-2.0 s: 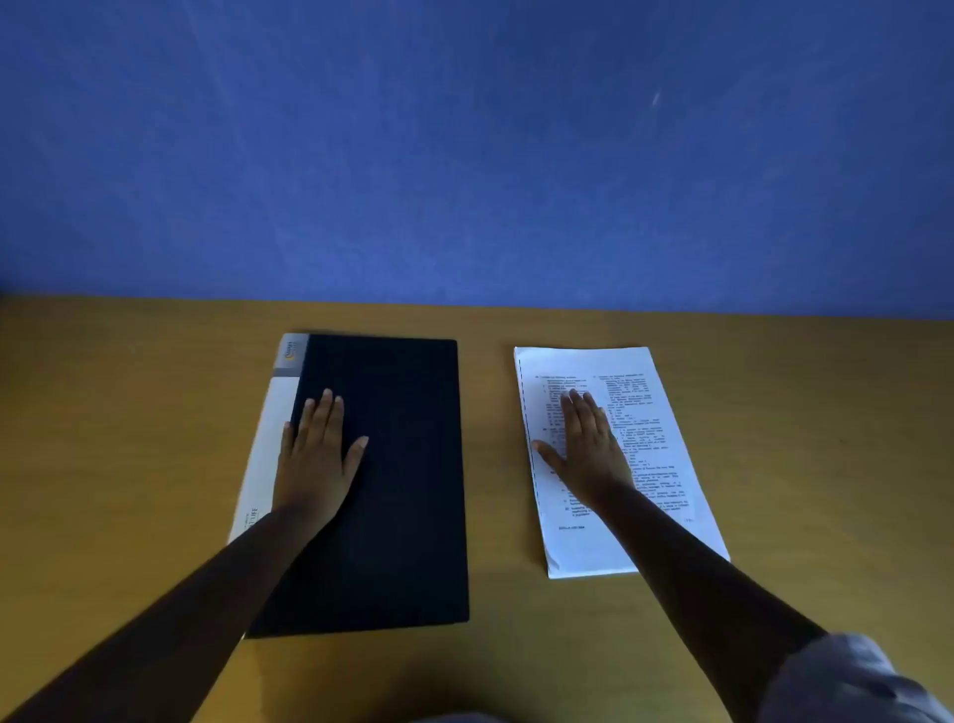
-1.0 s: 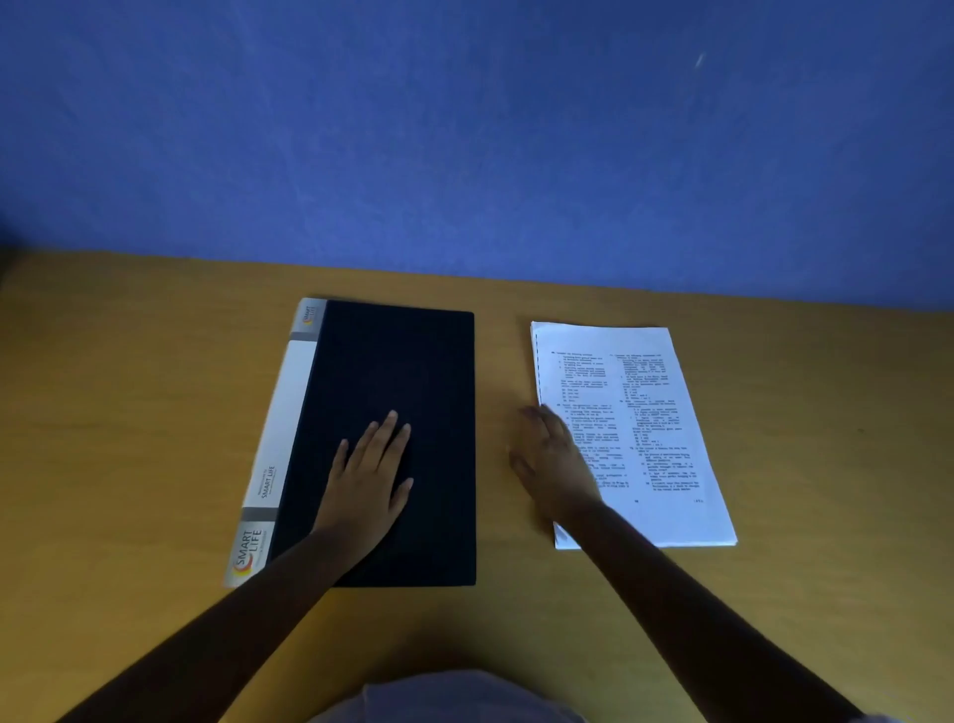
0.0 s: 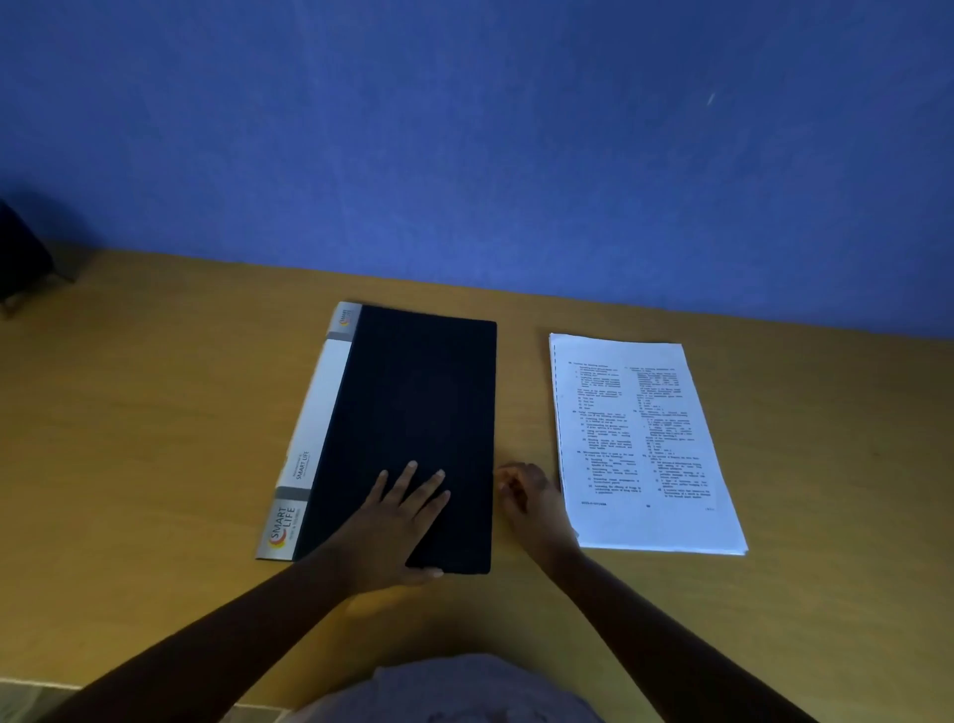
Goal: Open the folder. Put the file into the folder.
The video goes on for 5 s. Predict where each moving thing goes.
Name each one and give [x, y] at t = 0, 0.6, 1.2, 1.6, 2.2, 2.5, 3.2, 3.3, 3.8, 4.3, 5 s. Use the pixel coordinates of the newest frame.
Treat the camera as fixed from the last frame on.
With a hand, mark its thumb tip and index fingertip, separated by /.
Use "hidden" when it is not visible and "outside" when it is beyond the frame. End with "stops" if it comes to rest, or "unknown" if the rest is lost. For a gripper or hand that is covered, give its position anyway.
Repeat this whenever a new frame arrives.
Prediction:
black clip folder: [395, 437] [395, 437] [397, 422] [391, 405] [292, 402] [286, 407] [285, 405] [286, 408] [343, 427] [349, 434] [354, 435]
left hand: [443, 570]/[447, 486] [404, 569]/[402, 478] [369, 511]/[357, 500] [337, 493]/[331, 448] [161, 500]/[196, 495] [171, 508]/[212, 527] [398, 468]/[387, 422] [401, 474]/[395, 427] [445, 528]/[447, 471] [460, 539]/[457, 479] [402, 489]/[379, 433]
right hand: [501, 482]/[495, 474] [503, 474]/[494, 472] [502, 485]/[498, 469] [483, 495]/[482, 478] [449, 526]/[461, 461] [448, 525]/[456, 464] [456, 537]/[465, 474] [461, 542]/[472, 479] [480, 536]/[489, 483] [467, 517]/[486, 459] [458, 496]/[477, 443]

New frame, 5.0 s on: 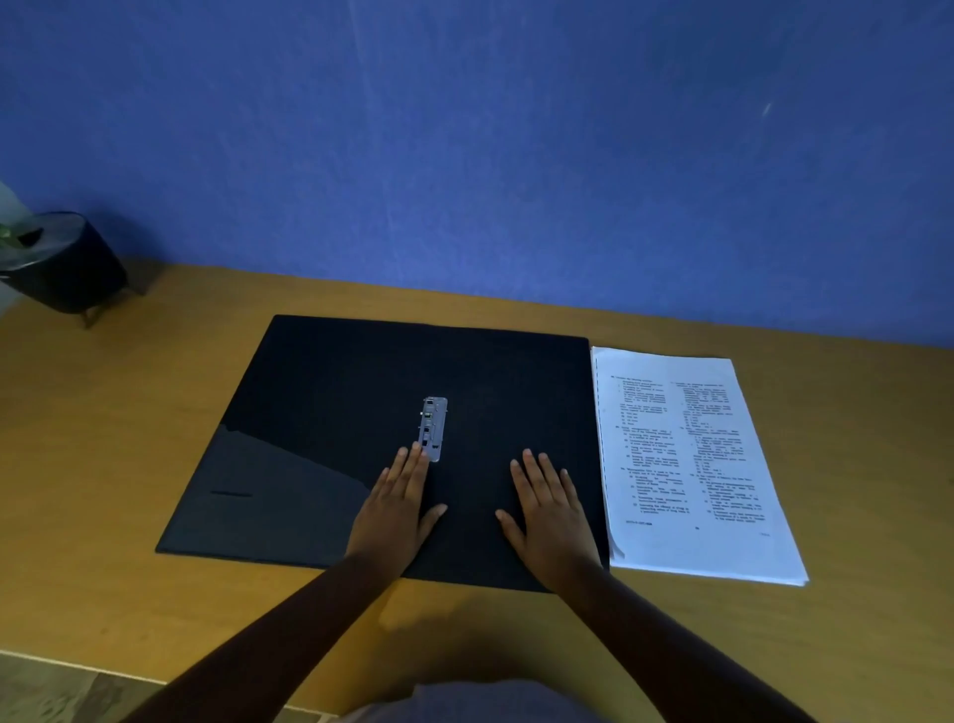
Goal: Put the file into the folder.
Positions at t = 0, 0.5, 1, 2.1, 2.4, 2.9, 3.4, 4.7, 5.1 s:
left hand: [443, 499]/[422, 443] [442, 494]/[425, 443] [439, 446]/[428, 392] [444, 396]/[435, 362] [461, 401]/[443, 358] [600, 445]/[573, 413] [618, 451]/[597, 437] [630, 458]/[605, 435] [616, 435]/[584, 430]
right hand: [498, 508]/[517, 456] [498, 508]/[516, 456] [500, 509]/[516, 457] [503, 513]/[517, 469] [501, 511]/[514, 459] [686, 430]/[721, 422] [745, 452]/[773, 472] [755, 478]/[742, 464] [766, 479]/[751, 445]

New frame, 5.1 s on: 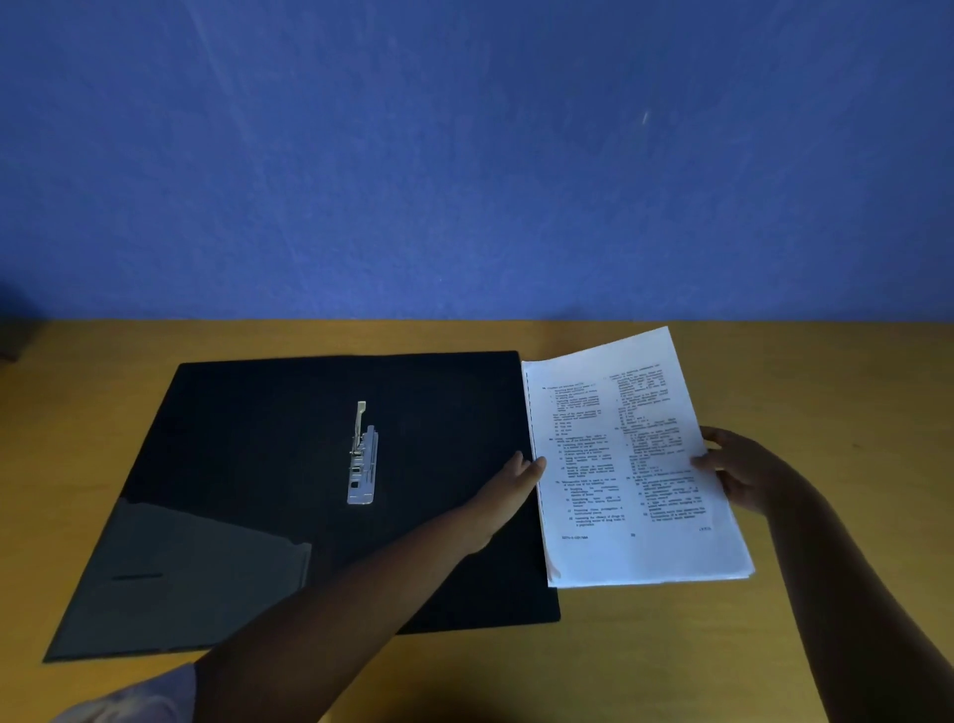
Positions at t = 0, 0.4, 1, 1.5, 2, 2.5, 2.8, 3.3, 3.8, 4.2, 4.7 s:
stack of printed white sheets: [626, 462] [609, 423] [470, 383] [467, 383] [468, 455] [463, 454] [472, 459] [475, 477] [460, 475] stops
left hand: [545, 453]/[519, 448] [541, 415]/[540, 412] [376, 408]/[382, 413] [377, 406]/[383, 421] [293, 484]/[284, 443] [304, 488]/[290, 448] [309, 490]/[300, 452] [383, 518]/[394, 520] [368, 511]/[375, 512] [367, 516]/[375, 513] [365, 517]/[377, 523]
right hand: [695, 472]/[679, 439] [678, 437]/[667, 405] [554, 429]/[546, 401] [540, 442]/[531, 417] [548, 482]/[530, 457] [545, 482]/[522, 457] [550, 486]/[530, 462] [559, 505]/[535, 481] [544, 500]/[526, 470] stops

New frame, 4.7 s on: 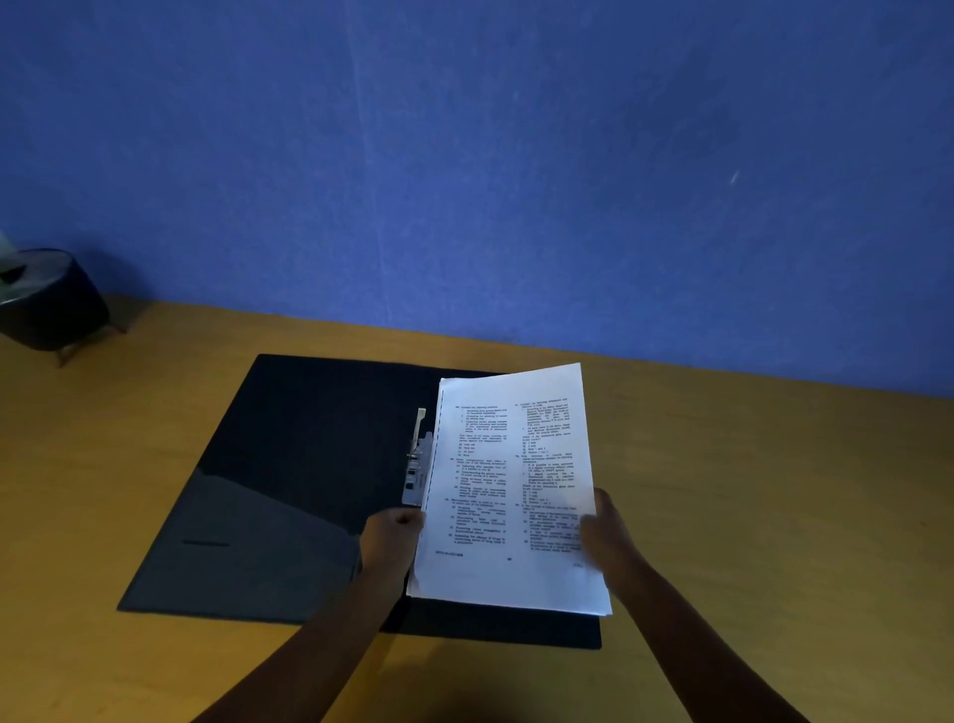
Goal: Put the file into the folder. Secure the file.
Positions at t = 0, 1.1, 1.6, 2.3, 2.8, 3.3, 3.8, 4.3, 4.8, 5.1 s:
stack of printed white sheets: [510, 489] [495, 491] [490, 489] [514, 488] [543, 486] stops
left hand: [419, 518]/[431, 525] [402, 515]/[408, 522] [392, 507]/[397, 506] [390, 512]/[407, 469] [469, 567]/[447, 477] [479, 600]/[455, 496] [484, 598]/[455, 496] [482, 595]/[449, 519] stops
right hand: [588, 525]/[574, 494] [571, 522]/[562, 498] [565, 508]/[578, 489] [605, 507]/[596, 485] [633, 508]/[622, 486] [626, 517]/[622, 489] [623, 466]/[623, 429] [565, 411]/[551, 373] [565, 416]/[548, 379] [562, 412]/[546, 380]

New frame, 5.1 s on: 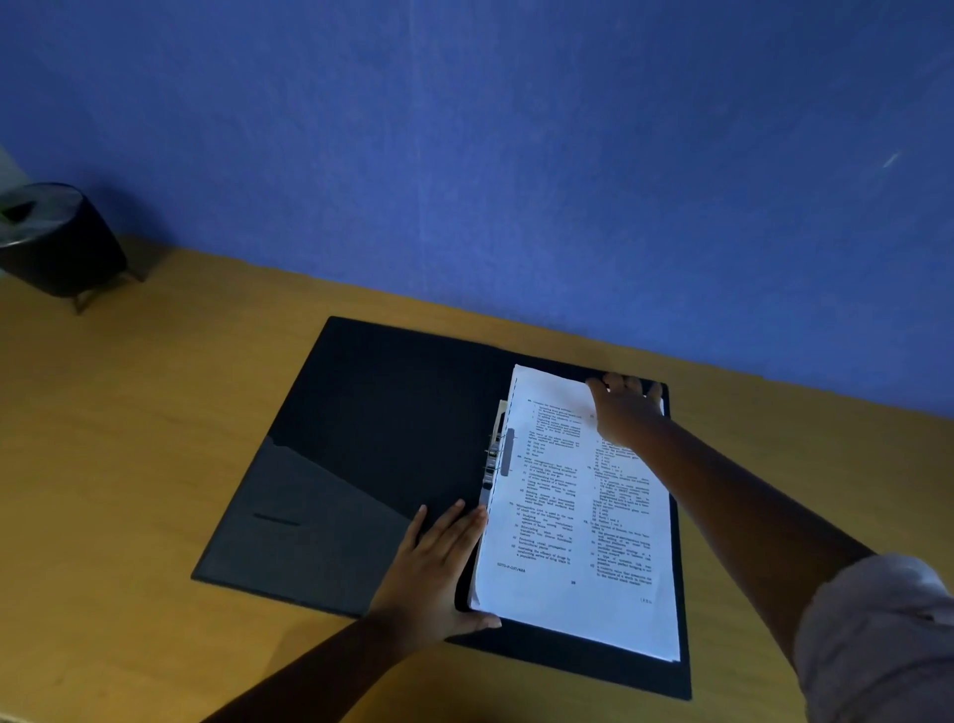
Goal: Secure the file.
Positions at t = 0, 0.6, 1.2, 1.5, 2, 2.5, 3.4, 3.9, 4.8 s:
left hand: [504, 626]/[474, 529] [506, 627]/[476, 528] [504, 594]/[486, 507] [504, 594]/[487, 505] [484, 569]/[473, 495] [483, 567]/[477, 500] [468, 506]/[465, 457] [498, 397]/[491, 388] [501, 462]/[502, 434]
right hand: [609, 416]/[595, 376] [601, 414]/[591, 362] [659, 478]/[675, 465] [662, 488]/[684, 471] [607, 475]/[618, 439] [623, 483]/[671, 468] [578, 493]/[605, 452] stops

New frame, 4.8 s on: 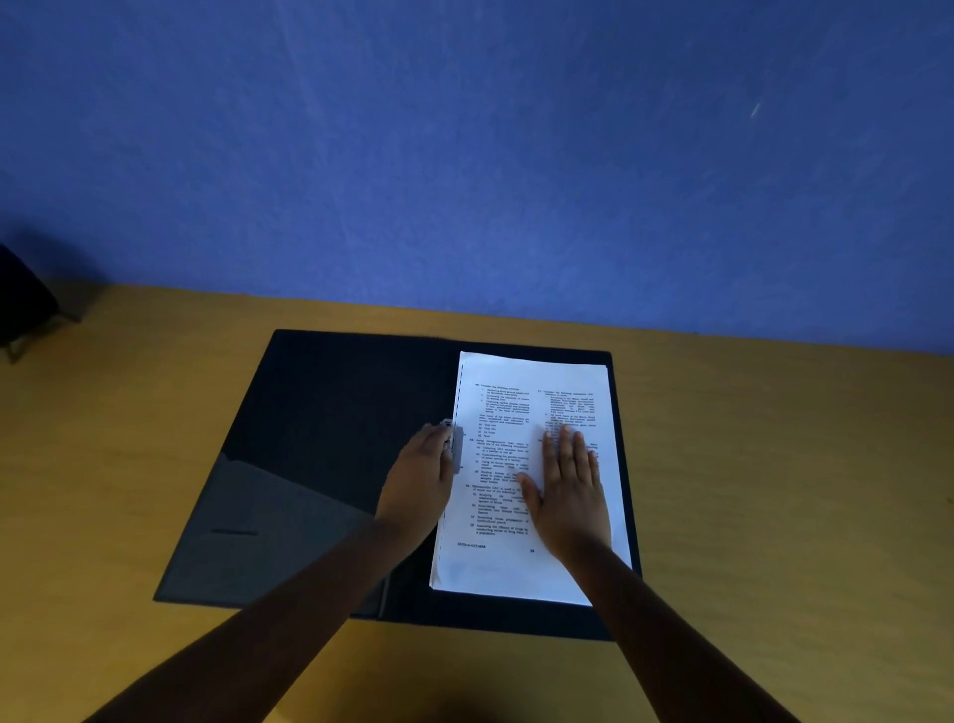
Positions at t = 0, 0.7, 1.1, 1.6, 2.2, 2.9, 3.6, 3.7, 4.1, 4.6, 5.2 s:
left hand: [447, 448]/[447, 422] [486, 514]/[459, 453] [488, 527]/[453, 461] [472, 519]/[447, 459] [480, 537]/[449, 467] [464, 510]/[438, 453] [445, 441]/[441, 450] [447, 447]/[445, 448] [456, 470]/[416, 501] [454, 484]/[414, 505] [450, 482]/[410, 507]

